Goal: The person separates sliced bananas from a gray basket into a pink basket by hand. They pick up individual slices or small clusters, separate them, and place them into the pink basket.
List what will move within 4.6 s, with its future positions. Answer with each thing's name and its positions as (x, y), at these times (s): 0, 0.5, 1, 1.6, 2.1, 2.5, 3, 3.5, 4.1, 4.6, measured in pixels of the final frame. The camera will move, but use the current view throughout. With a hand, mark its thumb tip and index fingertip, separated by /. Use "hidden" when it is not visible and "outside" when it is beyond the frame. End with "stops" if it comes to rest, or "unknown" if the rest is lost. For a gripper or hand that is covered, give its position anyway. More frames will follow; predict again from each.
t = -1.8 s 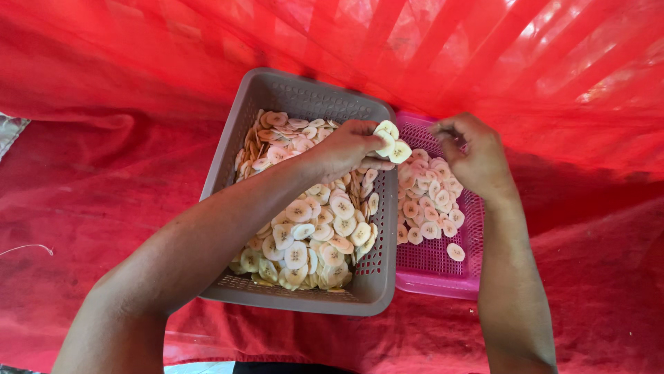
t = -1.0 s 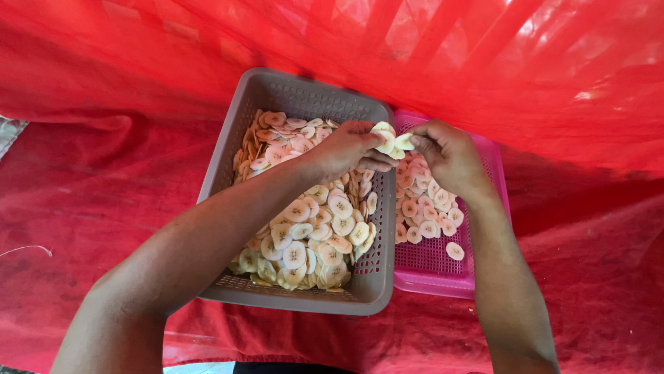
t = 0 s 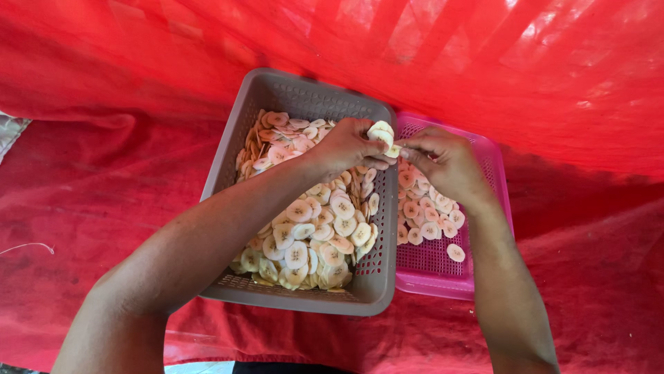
small stack of banana slices: (383, 137) (382, 136) (384, 138) (387, 142) (390, 138) (400, 148) (400, 145) (400, 142) (422, 147) hidden
left hand: (385, 142)/(389, 141) (381, 135)/(389, 136) (383, 133)/(391, 138) (383, 128)/(398, 146) (384, 128)/(399, 143) (392, 140)/(399, 145) (393, 146)/(400, 145) (391, 142)/(391, 146) (388, 127)/(389, 137) (324, 169)/(304, 139)
right hand: (403, 154)/(398, 144) (439, 150)/(436, 144) (406, 155)/(404, 148) (398, 162)/(402, 137) (423, 141)/(421, 134) (423, 148)/(420, 133) (405, 146)/(403, 132) (443, 132)/(444, 125) (430, 147)/(436, 143) (423, 151)/(423, 143)

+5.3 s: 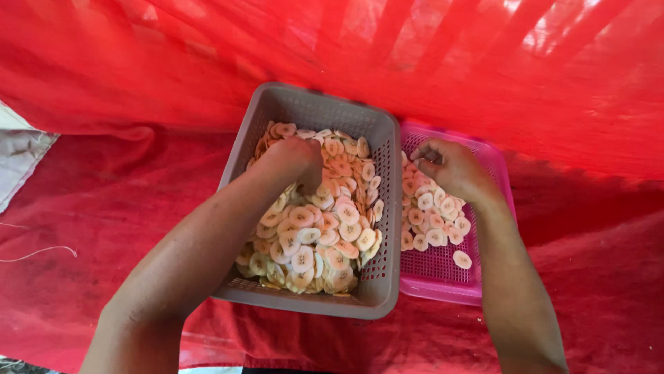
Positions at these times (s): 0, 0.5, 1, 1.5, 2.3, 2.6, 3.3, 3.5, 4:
left hand: (307, 192)/(303, 164) (308, 189)/(310, 156) (316, 184)/(316, 151) (337, 176)/(357, 157) (350, 185)/(356, 159) (347, 164)/(350, 142) (378, 144)/(385, 152) (379, 138)/(385, 148) (384, 135)/(392, 147)
right hand: (417, 164)/(415, 160) (414, 166)/(411, 161) (412, 169)/(408, 164) (411, 169)/(407, 164) (405, 170)/(404, 166) (407, 170)/(405, 166) (386, 170)/(383, 157) (378, 178)/(383, 148) (408, 148)/(401, 144)

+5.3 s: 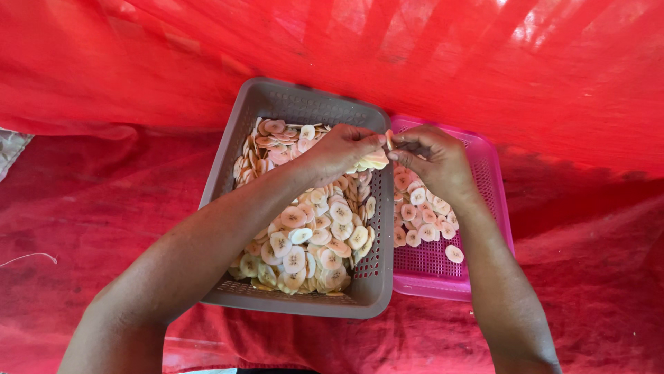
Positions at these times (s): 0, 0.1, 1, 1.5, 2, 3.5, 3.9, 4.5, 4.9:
banana slice: hidden hidden hidden hidden hidden (388, 152) (425, 141) hidden hidden
left hand: (382, 137)/(388, 151) (384, 138)/(388, 149) (386, 144)/(386, 153) (376, 123)/(387, 143) (384, 155)/(399, 145) (377, 137)/(393, 142) (375, 132)/(392, 139) (381, 145)/(387, 134) (379, 141)/(388, 130)
right hand: (394, 156)/(394, 139) (395, 154)/(393, 140) (415, 139)/(412, 131) (443, 141)/(441, 135) (392, 168)/(388, 145) (404, 155)/(398, 147) (441, 134)/(443, 140) (400, 149)/(398, 140) (441, 129)/(435, 124)

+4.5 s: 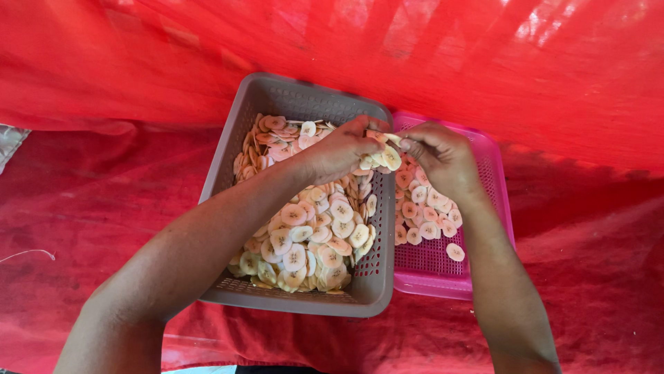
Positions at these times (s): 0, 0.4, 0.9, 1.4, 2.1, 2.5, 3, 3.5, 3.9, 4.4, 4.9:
banana slice: hidden hidden hidden hidden (393, 144) (427, 126) hidden hidden hidden hidden hidden
banana slice: hidden hidden hidden hidden hidden hidden hidden hidden hidden (407, 143) (440, 141)
left hand: (382, 142)/(389, 131) (380, 139)/(389, 127) (379, 134)/(392, 130) (379, 125)/(391, 136) (384, 157)/(399, 137) (383, 151)/(394, 133) (385, 148)/(395, 139) (368, 153)/(394, 129) (377, 152)/(384, 119) (376, 173)/(392, 135) (380, 150)/(383, 126)
right hand: (402, 146)/(400, 137) (443, 126)/(437, 122) (411, 145)/(408, 138) (410, 155)/(412, 140) (403, 146)/(396, 142) (440, 125)/(435, 126) (401, 157)/(398, 145) (442, 154)/(440, 145) (413, 156)/(412, 144) (413, 142)/(407, 135) (447, 143)/(447, 138)

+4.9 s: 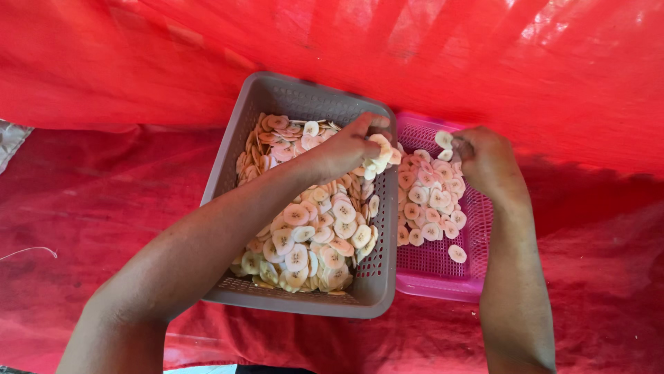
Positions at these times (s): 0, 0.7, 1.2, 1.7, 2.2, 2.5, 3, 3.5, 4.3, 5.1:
handful of banana slices: (381, 156) (385, 156) (382, 152) (382, 163) (383, 160) (385, 164) (385, 170) (383, 161) (384, 159) (379, 158)
banana slice: hidden hidden hidden hidden hidden hidden (400, 163) (417, 134) hidden hidden
left hand: (383, 150)/(386, 126) (386, 149)/(393, 131) (384, 139)/(394, 141) (384, 164)/(402, 154) (383, 148)/(397, 142) (389, 159)/(401, 146) (392, 169)/(405, 157) (390, 154)/(404, 142) (382, 158)/(389, 130) (378, 144)/(389, 130)
right hand: (451, 144)/(451, 139) (397, 180)/(396, 136) (429, 158)/(432, 154) (397, 164)/(395, 144) (442, 147)/(438, 139) (410, 178)/(399, 150) (416, 167)/(406, 155) (427, 135)/(431, 134) (395, 159)/(394, 140) (394, 177)/(391, 155)

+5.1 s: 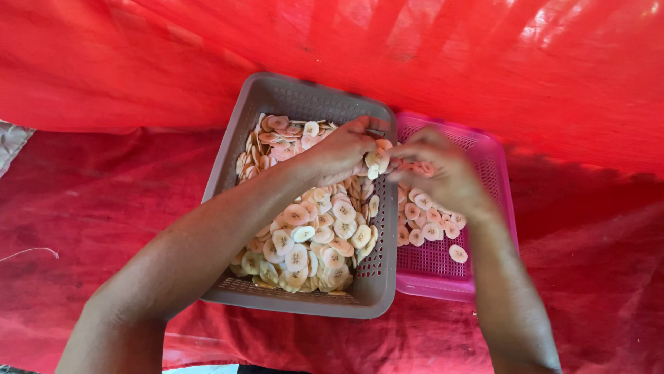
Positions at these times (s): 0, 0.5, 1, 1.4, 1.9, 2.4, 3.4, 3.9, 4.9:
handful of banana slices: (378, 159) (384, 152) (388, 148) (390, 146) (389, 148) (389, 153) (395, 153) (394, 152) (393, 159)
left hand: (377, 146)/(388, 131) (379, 142)/(387, 127) (383, 161)/(391, 127) (384, 156)/(391, 126) (379, 153)/(389, 127) (385, 145)/(396, 139) (385, 158)/(400, 139) (389, 153)/(397, 142) (386, 158)/(393, 151)
right hand: (392, 179)/(389, 156) (395, 165)/(396, 155) (387, 169)/(391, 141) (391, 166)/(395, 139) (429, 140)/(427, 130) (397, 173)/(406, 144) (403, 173)/(400, 144) (408, 163)/(399, 147) (441, 153)/(444, 147)

